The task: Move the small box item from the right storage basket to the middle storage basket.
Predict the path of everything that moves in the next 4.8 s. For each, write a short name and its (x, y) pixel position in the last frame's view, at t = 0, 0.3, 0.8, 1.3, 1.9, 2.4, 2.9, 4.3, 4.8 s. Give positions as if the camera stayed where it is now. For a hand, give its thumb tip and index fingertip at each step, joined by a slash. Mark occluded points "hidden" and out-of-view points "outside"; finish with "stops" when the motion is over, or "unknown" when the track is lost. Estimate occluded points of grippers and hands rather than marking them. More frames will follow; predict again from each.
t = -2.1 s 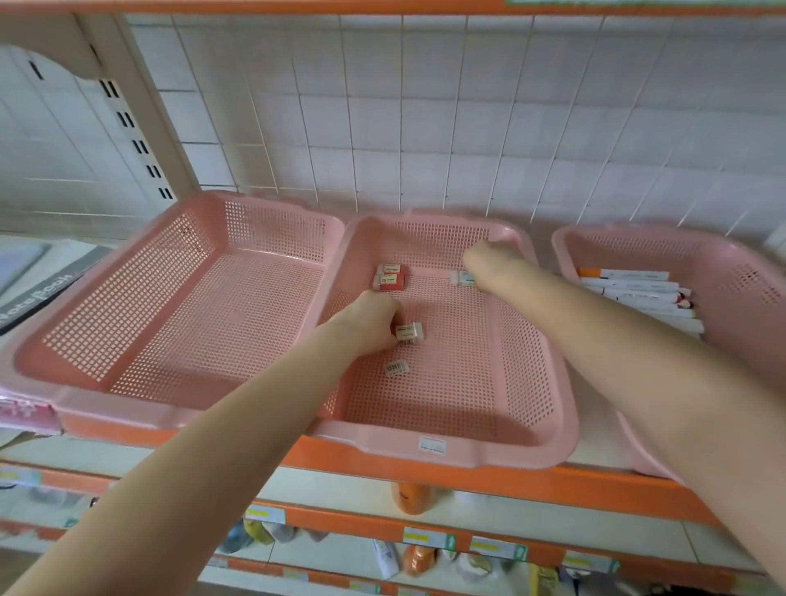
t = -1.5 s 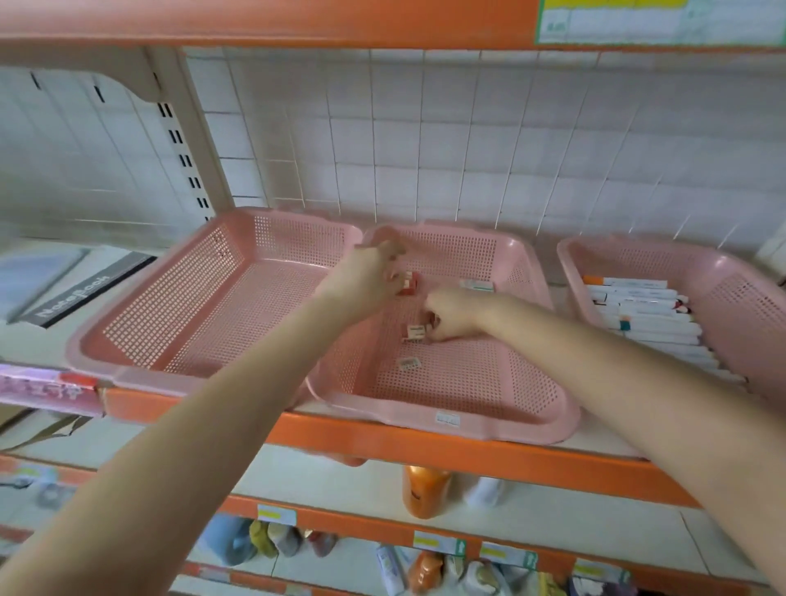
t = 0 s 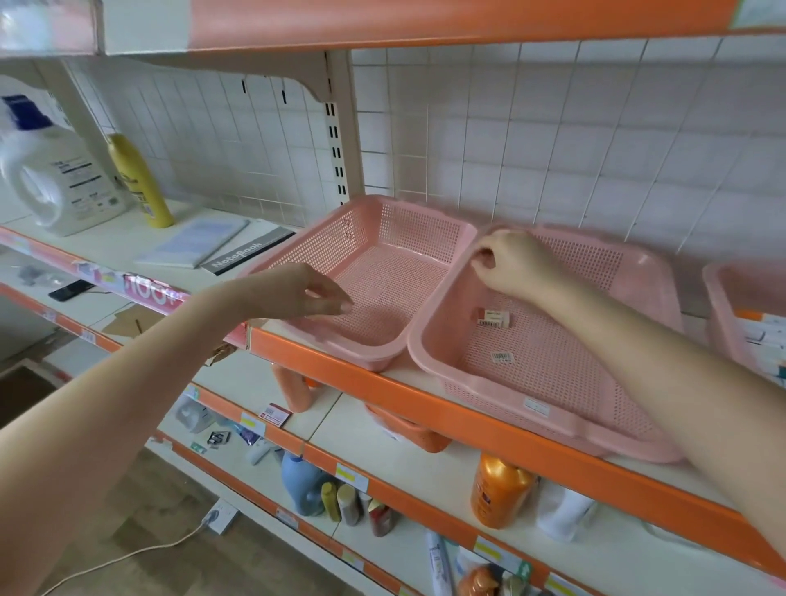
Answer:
empty pink basket: (368, 280) (368, 279) (367, 282) (370, 283) (350, 279) stops
red and white eraser box: (494, 318) (494, 318) (494, 318) (494, 318) (494, 318) (528, 314) (572, 311) (511, 301) (511, 301)
left hand: (348, 315)/(346, 309) (286, 275)/(298, 251) (270, 268)/(298, 250) (282, 275)/(296, 260) (513, 314)/(507, 309) (523, 315)/(522, 309) (574, 312)/(583, 296) (531, 292)/(521, 278) outside
right hand: (471, 260)/(468, 258) (408, 309)/(413, 315) (437, 320)/(449, 315) (439, 311)/(442, 304) (609, 313)/(594, 299) (585, 330)/(573, 318) (570, 318)/(566, 304) (594, 309)/(578, 298) outside

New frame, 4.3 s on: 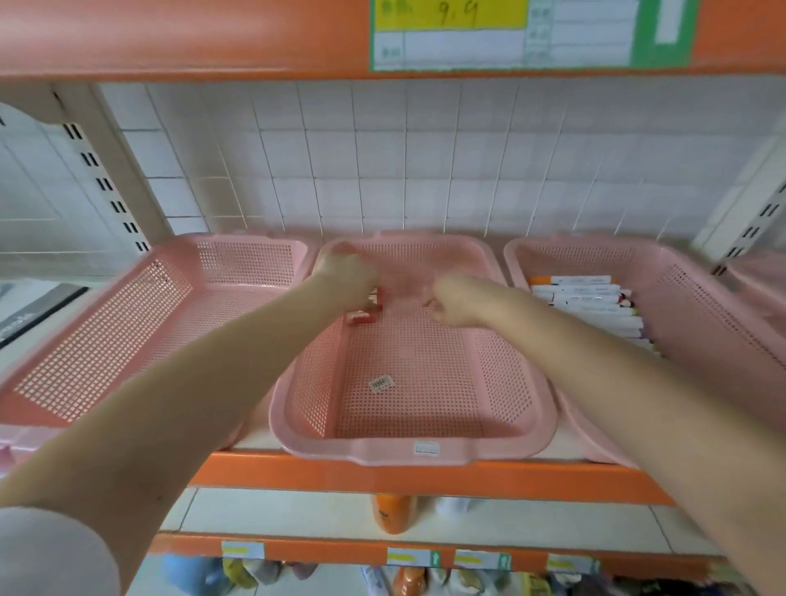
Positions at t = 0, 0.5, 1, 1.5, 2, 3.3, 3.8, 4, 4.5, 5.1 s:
red and white eraser box: hidden hidden hidden hidden outside (377, 359) (411, 370) stops
red and white eraser box: hidden hidden hidden hidden hidden (423, 295) (412, 311) (417, 309) (407, 307) (372, 335)
left hand: (374, 304)/(364, 291) (654, 273)/(658, 265) outside outside outside (396, 383)/(382, 344) (399, 329)/(372, 312) (401, 313)/(390, 302) (403, 314)/(402, 316) (333, 340)/(338, 309)
right hand: (432, 308)/(419, 298) outside/(766, 330) outside outside outside (438, 308)/(430, 297) (423, 321)/(416, 305) (424, 322)/(419, 302) (419, 322)/(412, 300) (383, 345)/(382, 331)

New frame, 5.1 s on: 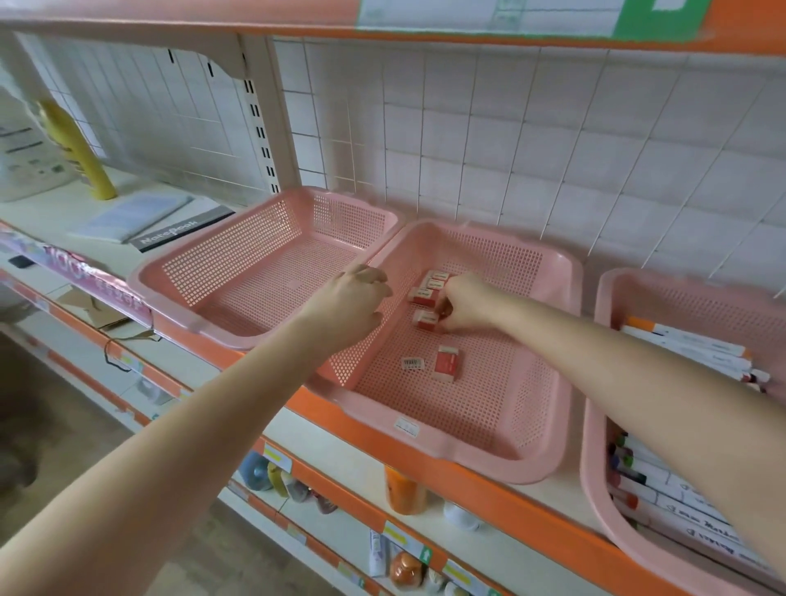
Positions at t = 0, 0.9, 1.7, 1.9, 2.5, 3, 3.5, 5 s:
red and white eraser box: (446, 362) (455, 355) (467, 311) (469, 300) (441, 309) (408, 320) stops
left hand: (380, 308)/(395, 282) (408, 295)/(427, 282) (454, 319)/(463, 299) (451, 305)/(464, 283) (425, 304)/(441, 298) (395, 280)/(409, 258) (397, 276)/(408, 263) (638, 298)/(654, 289)
right hand: (430, 330)/(436, 317) (441, 374)/(440, 344) (475, 315)/(468, 300) (476, 303)/(474, 290) (449, 325)/(456, 304) (400, 324)/(416, 308) (455, 285)/(451, 273) outside/(769, 320)

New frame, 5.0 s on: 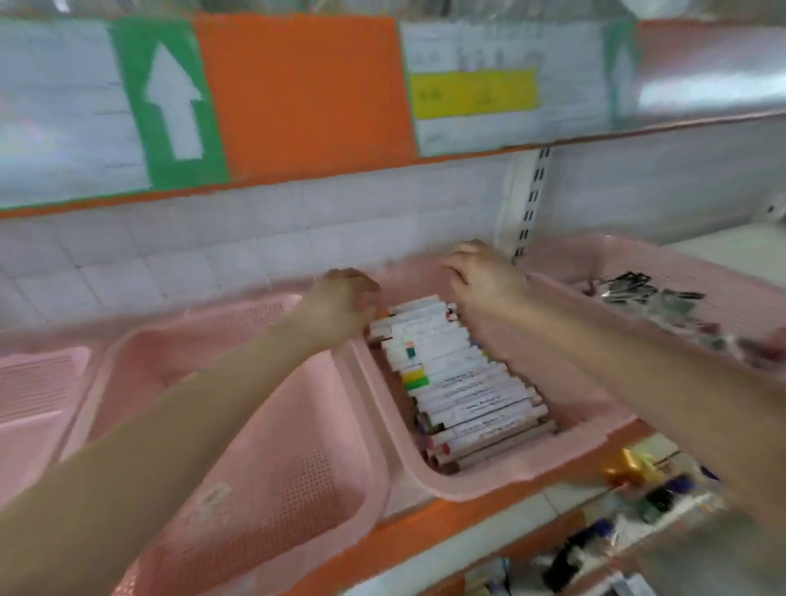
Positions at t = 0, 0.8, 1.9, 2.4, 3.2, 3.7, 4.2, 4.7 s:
red and white eraser box: hidden hidden (629, 268) (568, 242) (103, 414) (124, 427) stops
red and white eraser box: hidden hidden (712, 325) (642, 261) (252, 394) (214, 472) (175, 471) (164, 476)
left hand: (373, 300)/(378, 287) (610, 273)/(590, 270) (631, 279)/(622, 256) (556, 259)/(560, 235) (123, 430)/(93, 401) (131, 444)/(121, 413) (132, 446)/(121, 416) (122, 446)/(118, 409)
right hand: (456, 275)/(443, 272) (686, 294)/(668, 286) (722, 333)/(685, 317) (635, 274)/(611, 253) (265, 411)/(245, 384) (224, 483)/(214, 454) (186, 483)/(199, 446) (132, 442)/(115, 390)

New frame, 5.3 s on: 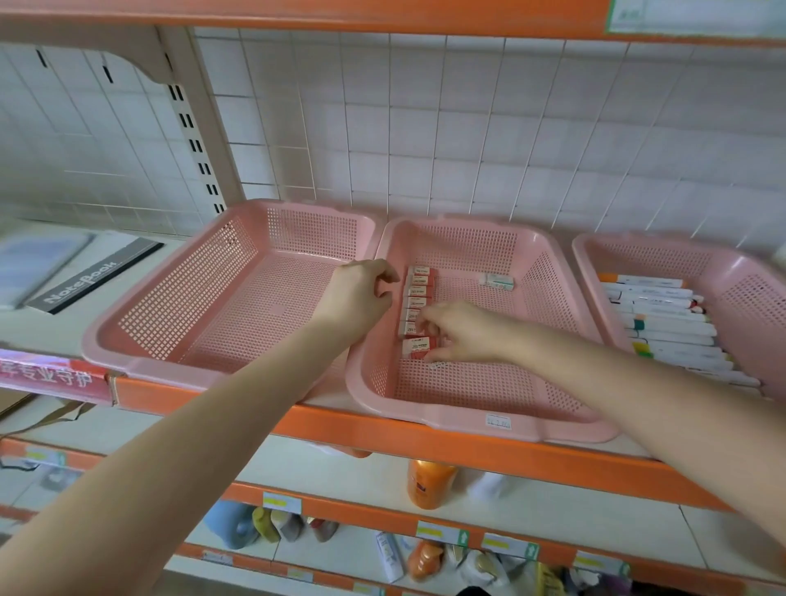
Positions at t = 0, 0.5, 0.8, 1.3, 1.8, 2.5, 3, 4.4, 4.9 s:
red and white eraser box: hidden hidden hidden hidden hidden outside outside (513, 288) (479, 303)
red and white eraser box: hidden hidden hidden hidden hidden hidden outside (488, 367) (477, 368)
left hand: (380, 292)/(394, 276) (404, 276)/(419, 264) (571, 265)/(587, 250) outside outside outside outside (483, 363)/(475, 360) (459, 318)/(452, 294)
right hand: (421, 358)/(419, 332) (449, 332)/(452, 312) (648, 298)/(657, 286) outside outside outside outside (504, 295)/(487, 277) (478, 320)/(464, 299)

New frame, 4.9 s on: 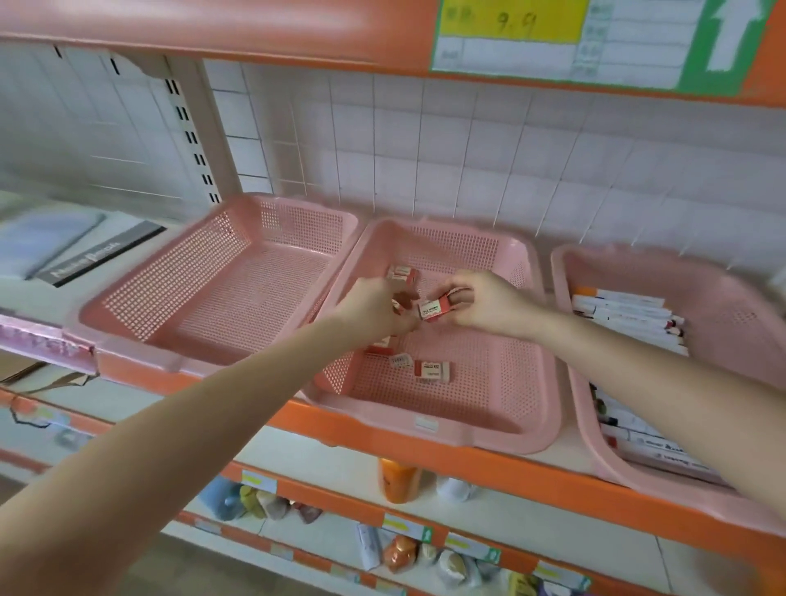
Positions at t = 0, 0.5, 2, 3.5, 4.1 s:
red and white eraser box: (434, 307) (370, 364) (366, 357) (366, 357) hidden
red and white eraser box: (431, 370) (427, 368) (414, 307) (364, 370) hidden
left hand: (418, 319)/(417, 296) (367, 359)/(366, 347) (403, 315)/(412, 291) (370, 314)/(385, 306) (757, 370)/outside
right hand: (437, 323)/(424, 301) (426, 390)/(415, 360) (413, 314)/(422, 293) (375, 378)/(392, 350) outside

